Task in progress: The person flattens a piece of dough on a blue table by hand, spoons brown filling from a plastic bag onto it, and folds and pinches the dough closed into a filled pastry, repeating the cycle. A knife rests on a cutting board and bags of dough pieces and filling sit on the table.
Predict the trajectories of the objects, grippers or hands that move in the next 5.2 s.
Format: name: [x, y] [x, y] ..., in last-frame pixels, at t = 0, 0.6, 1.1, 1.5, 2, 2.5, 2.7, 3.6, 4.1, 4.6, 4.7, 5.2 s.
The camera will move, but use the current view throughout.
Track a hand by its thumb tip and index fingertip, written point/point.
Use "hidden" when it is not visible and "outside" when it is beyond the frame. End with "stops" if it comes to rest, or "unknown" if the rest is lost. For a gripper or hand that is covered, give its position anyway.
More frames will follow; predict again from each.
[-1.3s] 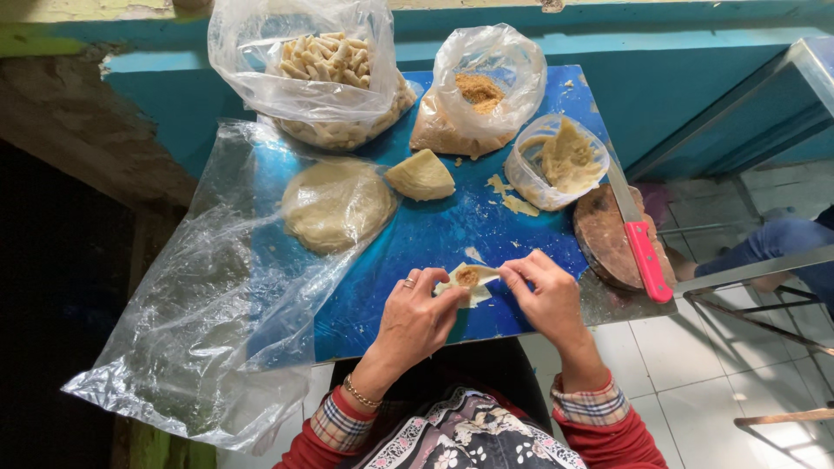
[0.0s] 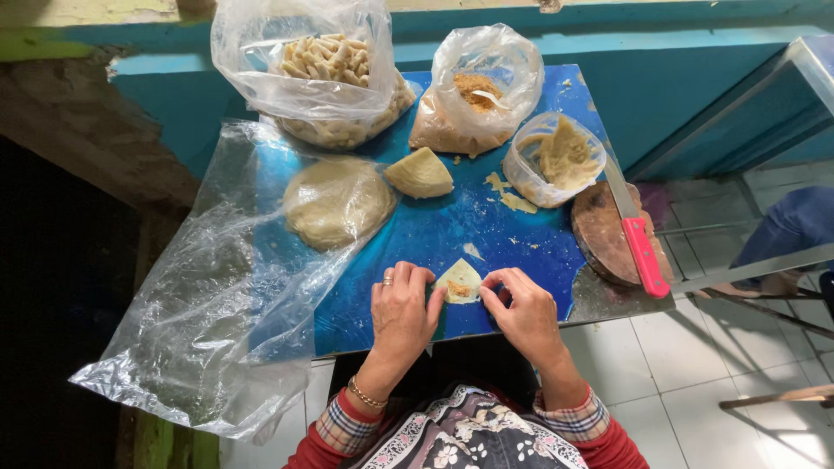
filled dough roll: [459, 284] [462, 287] [462, 279] [463, 276] [464, 281] [464, 278] [465, 281] [462, 264] hidden hidden hidden hidden
thin triangular dough wrapper: hidden hidden hidden hidden hidden hidden hidden hidden hidden [429, 168] [432, 169] [463, 146]
left hand: [440, 289]/[433, 285] [456, 304]/[454, 292] [454, 295]/[454, 296] [454, 280]/[448, 279] [460, 293]/[455, 294] [458, 291]/[457, 287] [456, 285]/[454, 285] [456, 264]/[451, 263] [456, 272]/[453, 262] [459, 272]/[456, 265] [458, 271]/[456, 265] [448, 264]/[450, 257]
right hand: [482, 290]/[487, 285] [470, 310]/[474, 282] [468, 297]/[470, 289] [465, 297]/[464, 285] [470, 291]/[476, 282] [466, 287]/[470, 280] [467, 290]/[472, 278] [465, 263]/[462, 249] [410, 84]/[405, 60] [442, 167]/[443, 162] [445, 163]/[444, 160] [470, 142]/[468, 140]

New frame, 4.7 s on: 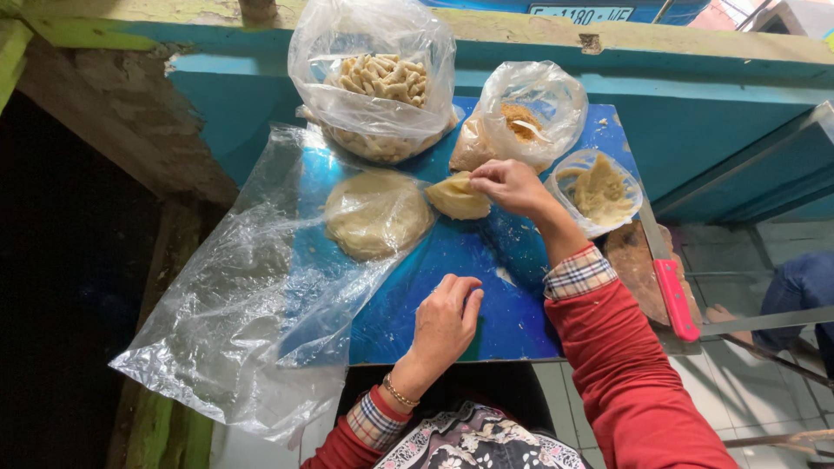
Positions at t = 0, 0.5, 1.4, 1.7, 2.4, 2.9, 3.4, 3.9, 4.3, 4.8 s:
thin triangular dough wrapper: [459, 189] [492, 169] [482, 268] [486, 266] [486, 270] [495, 272] stops
thin triangular dough wrapper: hidden hidden [445, 276] [467, 285] [481, 295] [489, 294] stops
left hand: [480, 292]/[478, 286] [471, 284]/[473, 277] [444, 279]/[448, 274] [465, 291]/[469, 286] [478, 304]/[471, 293] [478, 299]/[477, 296] [477, 296]/[478, 292] [473, 296]/[476, 287] [474, 297]/[475, 294] [477, 297]/[477, 294]
right hand: [472, 184]/[471, 181] [499, 167]/[497, 165] [494, 295]/[477, 278] [501, 283]/[489, 274] [491, 293]/[494, 283] [582, 238]/[586, 227] [575, 227]/[585, 220] [520, 283]/[491, 268] [524, 271]/[480, 252] [572, 226]/[584, 215]

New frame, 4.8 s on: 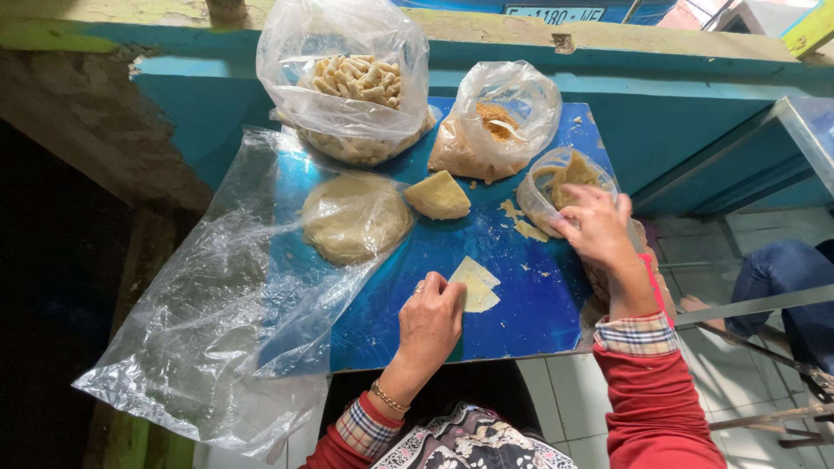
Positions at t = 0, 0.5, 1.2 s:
right hand: [551, 223]/[562, 212] [505, 279]/[481, 259] [565, 224]/[566, 205]

